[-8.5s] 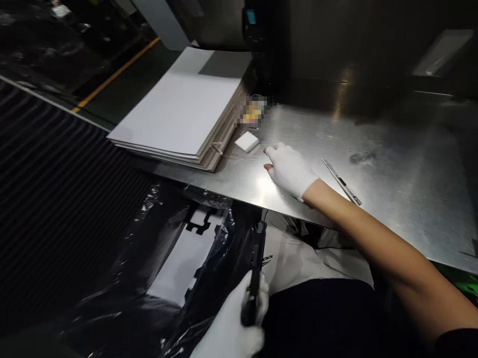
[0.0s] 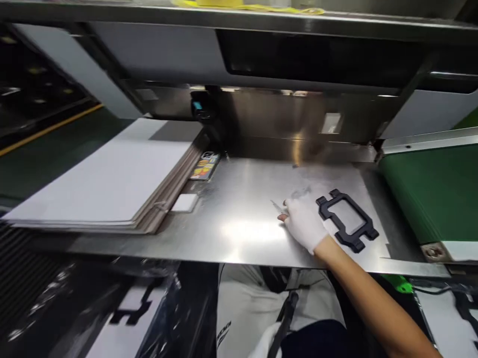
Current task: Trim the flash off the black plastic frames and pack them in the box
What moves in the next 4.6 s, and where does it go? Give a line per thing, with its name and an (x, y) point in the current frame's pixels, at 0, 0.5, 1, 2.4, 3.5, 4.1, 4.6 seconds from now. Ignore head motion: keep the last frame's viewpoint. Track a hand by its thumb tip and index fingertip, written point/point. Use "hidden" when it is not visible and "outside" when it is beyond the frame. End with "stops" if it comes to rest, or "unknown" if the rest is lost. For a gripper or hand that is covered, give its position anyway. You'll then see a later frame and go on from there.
black plastic frame: hidden (265, 331) (274, 327) (252, 329) (255, 352) (256, 353) (247, 348)
silver utility knife: (288, 213) (266, 330) (282, 354) (286, 301) outside outside (281, 352)
right hand: (284, 216)/(284, 218) (276, 329)/(284, 351) (279, 352)/outside (280, 305)/(286, 313) outside outside (278, 354)/outside

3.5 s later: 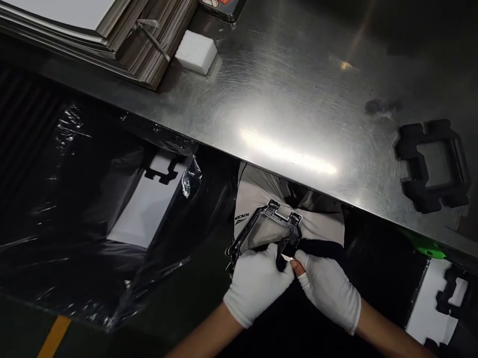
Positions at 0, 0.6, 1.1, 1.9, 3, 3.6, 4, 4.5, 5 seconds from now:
black plastic frame: (263, 239) (264, 240) (257, 234) (259, 229) hidden (303, 122) (310, 118) (262, 177) (227, 237)
silver utility knife: (296, 263) (297, 261) (290, 251) (300, 238) hidden (305, 168) (333, 142) (351, 146) (351, 146)
left hand: (284, 259)/(275, 260) (286, 254)/(273, 262) (281, 252)/(271, 252) (281, 250)/(272, 246) unknown
right hand: (292, 260)/(298, 273) (294, 258)/(298, 273) (286, 250)/(287, 258) (293, 241)/(289, 240) unknown

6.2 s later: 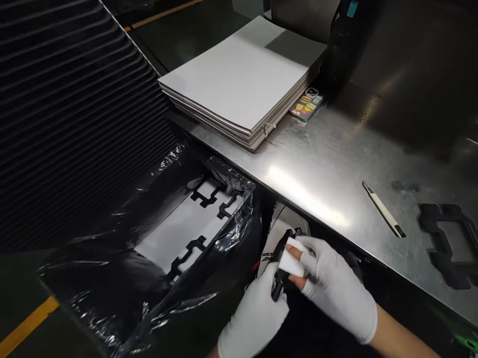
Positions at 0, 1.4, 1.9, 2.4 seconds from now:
black plastic frame: (282, 266) (325, 273) (325, 260) hidden
small white sponge block: (293, 259) (366, 242) (320, 306) (320, 268)
left hand: (279, 296)/(286, 276) (310, 322)/(314, 263) (309, 311)/(317, 267) unknown
right hand: (298, 267)/(287, 237) (366, 253)/(363, 226) (322, 308)/(317, 276) (315, 293)/(307, 264)

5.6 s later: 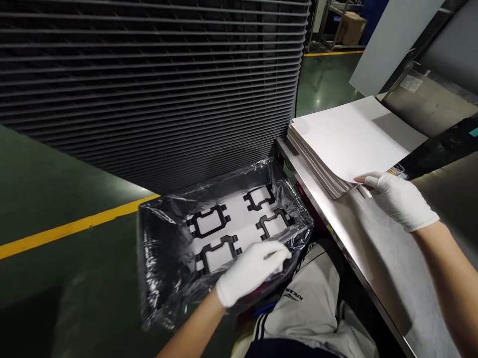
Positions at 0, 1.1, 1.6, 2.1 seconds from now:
white paper sheet: (355, 139) hidden (219, 248) hidden
left hand: (284, 252)/(288, 264) (215, 186)/(230, 189) (159, 241)/(159, 250) unknown
right hand: (366, 185)/(354, 182) (254, 276)/(265, 279) (264, 218)/(264, 205) (332, 250)/(326, 243)

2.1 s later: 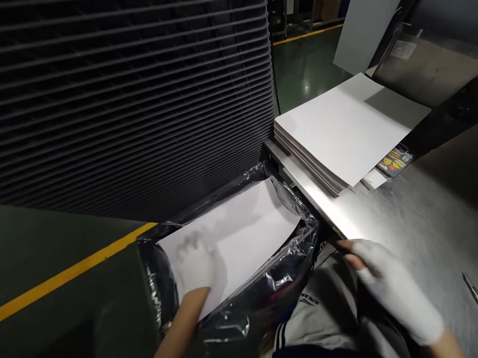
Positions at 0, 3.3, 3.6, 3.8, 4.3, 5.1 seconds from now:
black plastic frame: hidden outside outside outside (372, 349) outside
silver utility knife: (471, 287) (471, 287) (471, 287) (462, 286) outside outside
right hand: (343, 256)/(336, 247) outside outside outside outside outside

